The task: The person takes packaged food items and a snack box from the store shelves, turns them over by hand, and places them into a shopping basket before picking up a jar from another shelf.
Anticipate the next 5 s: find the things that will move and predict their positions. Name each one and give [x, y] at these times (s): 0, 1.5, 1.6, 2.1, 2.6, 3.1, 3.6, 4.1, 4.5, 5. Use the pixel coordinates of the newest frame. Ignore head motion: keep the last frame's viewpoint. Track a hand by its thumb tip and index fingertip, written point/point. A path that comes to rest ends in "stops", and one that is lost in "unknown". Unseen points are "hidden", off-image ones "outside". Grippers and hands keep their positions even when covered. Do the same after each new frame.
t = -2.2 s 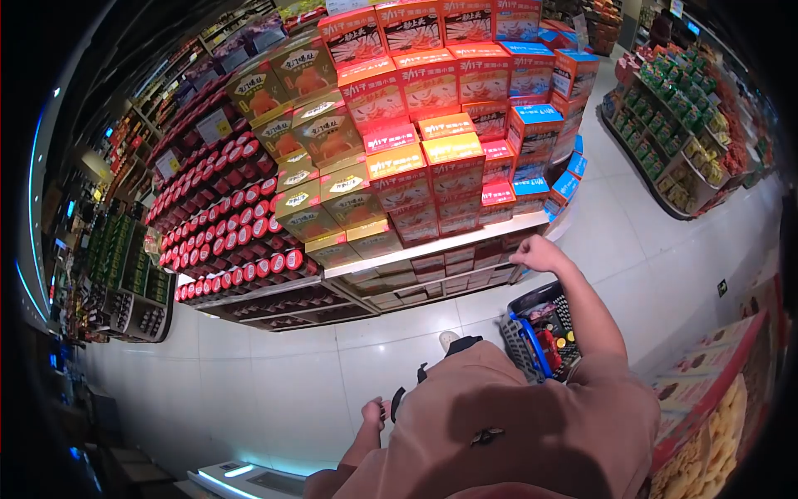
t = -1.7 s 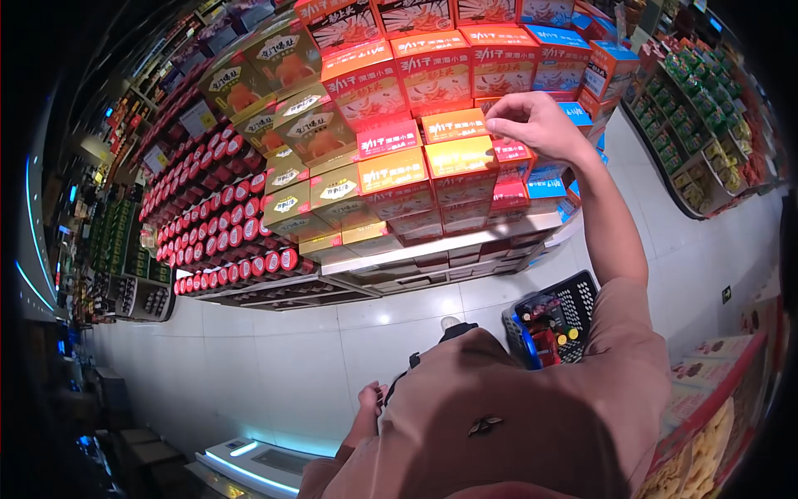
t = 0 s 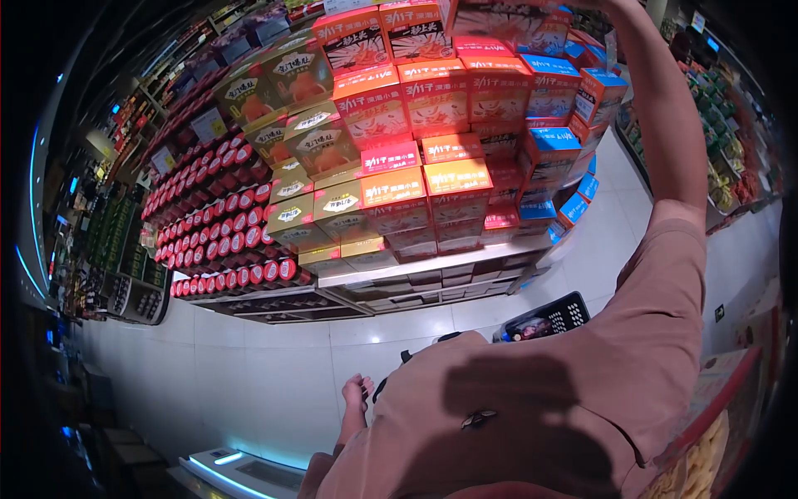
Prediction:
orange snack box: [499, 19] [500, 455] [523, 451] [619, 423] [632, 411] [631, 414] [632, 417] [625, 418] stops
left hand: [357, 374]/[360, 371] [471, 452]/[470, 427] [490, 448]/[489, 424] [580, 432]/[576, 409] [593, 426]/[585, 407] [589, 434]/[580, 413] [594, 439]/[583, 415] [587, 441]/[575, 417] [586, 439]/[573, 416] [589, 437]/[583, 418]
right hand: [517, 14]/outside [518, 445]/[510, 418] [534, 446]/[527, 418] [610, 422]/[602, 400] [624, 411]/[614, 393] [626, 413]/[614, 394] [625, 418]/[613, 397] [621, 416]/[606, 397] [610, 412]/[600, 397] [610, 409]/[603, 389]

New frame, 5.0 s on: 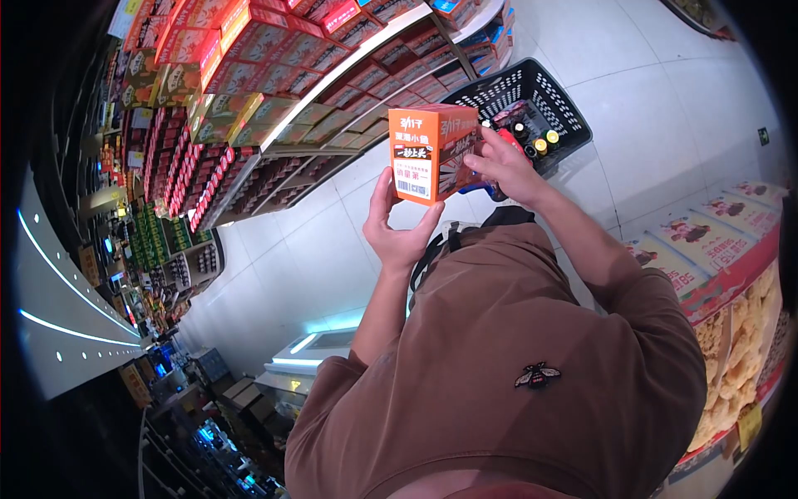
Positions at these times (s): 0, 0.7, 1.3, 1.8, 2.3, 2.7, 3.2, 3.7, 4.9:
orange snack box: [431, 153] [437, 158] [434, 156] [447, 138] [482, 123] [488, 123] [493, 123] [453, 142] [404, 148]
left hand: [436, 202]/[389, 168] [406, 201]/[393, 162] [414, 207]/[391, 156] [439, 182]/[403, 134] [474, 166]/[437, 119] [479, 169]/[431, 118] [441, 161]/[443, 115] [415, 175]/[440, 148] [357, 194]/[372, 150]
right hand: [468, 156]/[459, 130] [469, 152]/[452, 128] [465, 151]/[448, 128] [483, 147]/[470, 115] [520, 146]/[502, 111] [515, 155]/[501, 106] [525, 152]/[500, 111] [511, 142]/[472, 137] [442, 172]/[435, 153]

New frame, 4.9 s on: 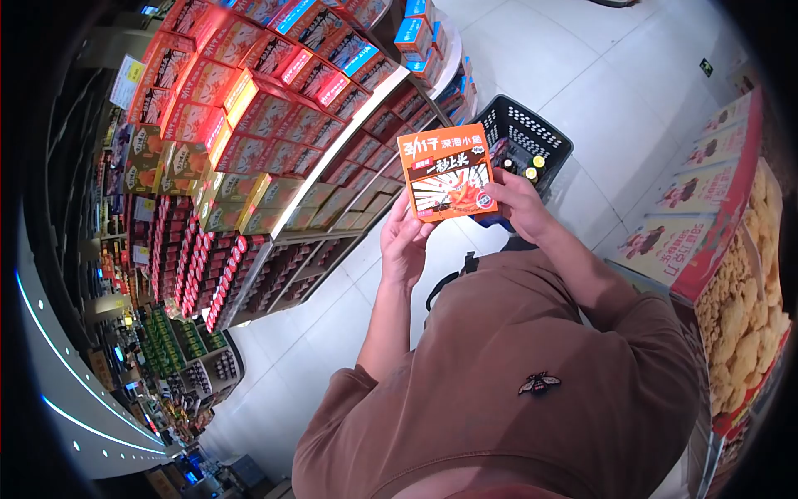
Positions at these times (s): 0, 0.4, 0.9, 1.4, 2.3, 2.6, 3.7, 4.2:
orange snack box: [448, 172] [458, 156] [457, 149] [460, 143] [419, 165] [393, 189] [445, 180] [459, 174]
left hand: [418, 220]/[413, 185] [432, 201]/[420, 171] [438, 196]/[414, 169] [447, 180]/[435, 161] [400, 205]/[403, 188] [372, 230]/[384, 211] [410, 198]/[427, 174] [426, 180]/[459, 159]
right hand: [487, 183]/[472, 174] [498, 164]/[479, 156] [498, 153]/[478, 145] [503, 148]/[483, 140] [457, 182]/[449, 163] [435, 207]/[426, 183] [499, 179]/[465, 188] [506, 174]/[471, 183]

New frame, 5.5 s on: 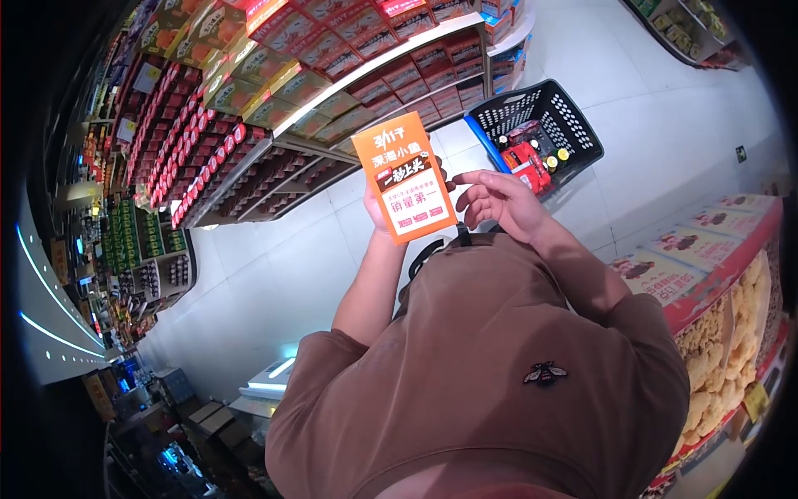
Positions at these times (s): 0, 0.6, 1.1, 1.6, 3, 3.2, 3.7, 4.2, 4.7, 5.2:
orange snack box: [405, 177] [349, 207] [322, 228] [311, 243] [428, 209] [470, 193] [520, 173] [527, 167] [521, 125] [424, 144]
left hand: [378, 159]/[419, 141] [309, 196]/[333, 183] [302, 235]/[300, 207] [313, 271]/[279, 224] [426, 169]/[453, 177] [470, 156]/[488, 167] [511, 135]/[522, 154] [506, 128]/[515, 149] [500, 113]/[477, 83] [393, 107]/[411, 116]
right hand: [484, 174]/[457, 183] [392, 211]/[392, 184] [342, 237]/[344, 199] [337, 262]/[326, 204] [456, 225]/[449, 158] [499, 209]/[498, 150] [552, 183]/[551, 129] [559, 168]/[558, 114] [539, 129]/[533, 105] [450, 111]/[441, 134]

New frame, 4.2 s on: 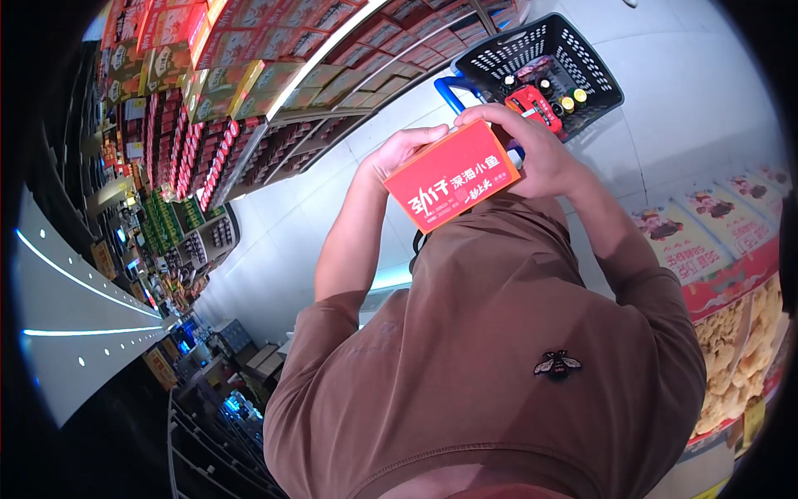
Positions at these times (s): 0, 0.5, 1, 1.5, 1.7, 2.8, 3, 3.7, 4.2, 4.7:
orange snack box: [451, 176] [439, 129] [363, 145] [328, 147] [318, 118] [346, 94] [361, 95] [363, 80] [381, 83] [399, 80]
left hand: [436, 123]/[458, 139] [390, 138]/[390, 81] [324, 117]/[351, 115] [295, 121]/[330, 134] [261, 109]/[297, 94] [327, 66]/[344, 65] [335, 63]/[354, 62] [350, 53]/[369, 55] [357, 57]/[377, 49] [393, 66]/[414, 69]
right hand: [480, 183]/[471, 118] [461, 132]/[465, 90] [379, 109]/[385, 126] [347, 118]/[349, 136] [343, 98]/[329, 106] [327, 79]/[304, 100] [353, 80]/[330, 99] [336, 77]/[322, 83] [376, 77]/[371, 68] [418, 89]/[427, 42]

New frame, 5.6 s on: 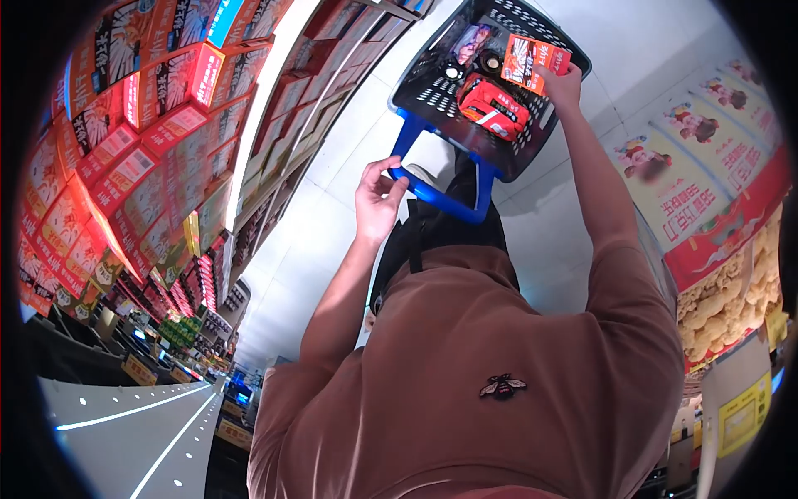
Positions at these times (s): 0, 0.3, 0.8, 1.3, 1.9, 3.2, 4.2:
orange snack box: [534, 65] [488, 62] [441, 83] [428, 80] [462, 22] stops
black shopping basket with blue handle: [489, 87] [489, 87] [489, 87] [489, 87] [430, 180] [381, 230] [336, 236]
left hand: [403, 184]/[401, 162] [419, 188]/[417, 166] [401, 201]/[397, 177] [365, 265]/[365, 258] [364, 298]/[366, 293] [344, 320]/[348, 314] [304, 317]/[307, 311]
right hand: [533, 66]/[560, 64] [487, 62]/[526, 50] [432, 78]/[464, 67] [435, 83]/[452, 66] [407, 218]/[426, 220] [368, 243]/[376, 244] [329, 257]/[336, 257]

